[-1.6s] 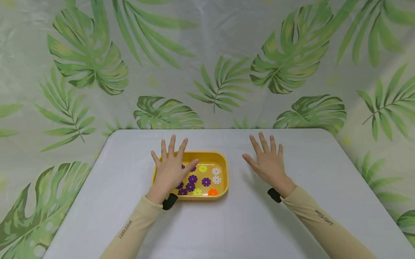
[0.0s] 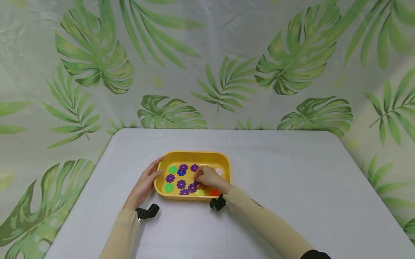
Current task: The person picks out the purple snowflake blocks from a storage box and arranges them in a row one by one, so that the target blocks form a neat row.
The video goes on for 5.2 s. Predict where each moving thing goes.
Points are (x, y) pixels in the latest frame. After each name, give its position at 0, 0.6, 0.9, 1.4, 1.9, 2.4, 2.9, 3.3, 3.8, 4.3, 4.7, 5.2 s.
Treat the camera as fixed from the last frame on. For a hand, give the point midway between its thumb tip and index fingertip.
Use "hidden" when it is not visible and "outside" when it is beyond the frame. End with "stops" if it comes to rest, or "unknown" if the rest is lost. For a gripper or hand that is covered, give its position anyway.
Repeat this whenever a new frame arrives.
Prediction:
purple snowflake block: (196, 181) (211, 169) (234, 162) (241, 169) stops
purple snowflake block: (208, 181) (208, 181) (208, 181) (208, 181) (208, 181) (208, 181) (207, 181) (206, 181) (210, 172) (250, 167) (252, 171) (252, 171)
right hand: (198, 179) (215, 164) (237, 157) (247, 165) (238, 157) (207, 173) (206, 179) (206, 179) (212, 168) (254, 163) (256, 166) (222, 159)

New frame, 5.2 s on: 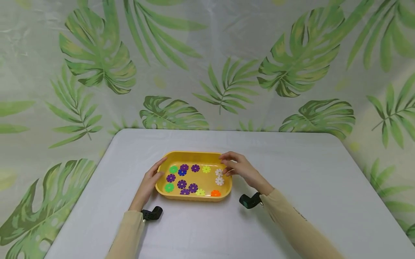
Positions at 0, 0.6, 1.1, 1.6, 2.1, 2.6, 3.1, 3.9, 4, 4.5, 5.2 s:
purple snowflake block: (193, 188) (193, 188) (195, 186) (200, 177) (241, 163) (266, 172) stops
purple snowflake block: (185, 192) (185, 192) (185, 192) (185, 192) (185, 192) (185, 192) (185, 192) (185, 192) (185, 192) (186, 191) (212, 171)
right hand: (224, 161) (192, 182) (196, 181) (203, 173) (243, 158) (269, 168) (260, 163) (187, 185) (185, 186) (187, 188) (214, 168)

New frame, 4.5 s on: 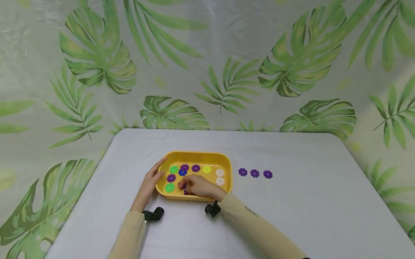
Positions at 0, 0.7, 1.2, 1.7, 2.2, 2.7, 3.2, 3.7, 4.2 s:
purple snowflake block: (187, 191) (212, 172) (264, 167) (282, 174) stops
purple snowflake block: (182, 185) (182, 185) (182, 185) (182, 185) (182, 185) (182, 185) (182, 185) (184, 184) (193, 179)
right hand: (187, 188) (214, 168) (266, 163) (285, 170) (279, 165) (223, 159) (184, 178) (185, 182) (195, 175)

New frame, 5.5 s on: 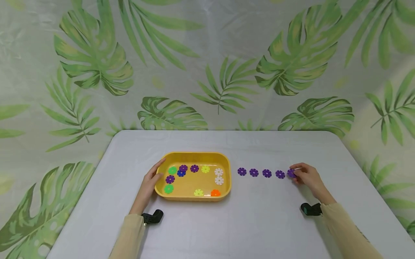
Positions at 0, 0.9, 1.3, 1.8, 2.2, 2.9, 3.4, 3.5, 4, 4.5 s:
purple snowflake block: (195, 168) (195, 168) (195, 168) (195, 168) (194, 174) (218, 160) (274, 160) (284, 162) (304, 175) (304, 177)
right hand: (294, 168) (245, 153) (206, 158) (195, 167) (194, 173) (218, 156) (274, 155) (285, 158) (306, 171) (291, 158)

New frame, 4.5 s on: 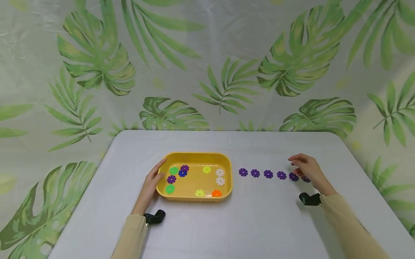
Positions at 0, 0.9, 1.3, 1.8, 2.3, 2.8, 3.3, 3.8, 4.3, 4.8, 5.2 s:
purple snowflake block: (185, 168) (185, 168) (185, 168) (188, 173) (205, 163) (245, 158) (291, 167) (316, 176) (318, 179) stops
right hand: (292, 159) (198, 160) (187, 165) (190, 173) (204, 163) (245, 157) (291, 164) (317, 173) (315, 168) (260, 154) (210, 156)

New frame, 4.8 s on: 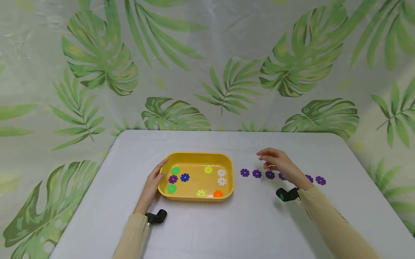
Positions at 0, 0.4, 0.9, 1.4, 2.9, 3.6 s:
purple snowflake block: (172, 179) (172, 179) (172, 179) (175, 182) (224, 157) (312, 167)
right hand: (262, 155) (212, 156) (180, 170) (178, 178) (225, 154) (312, 164)

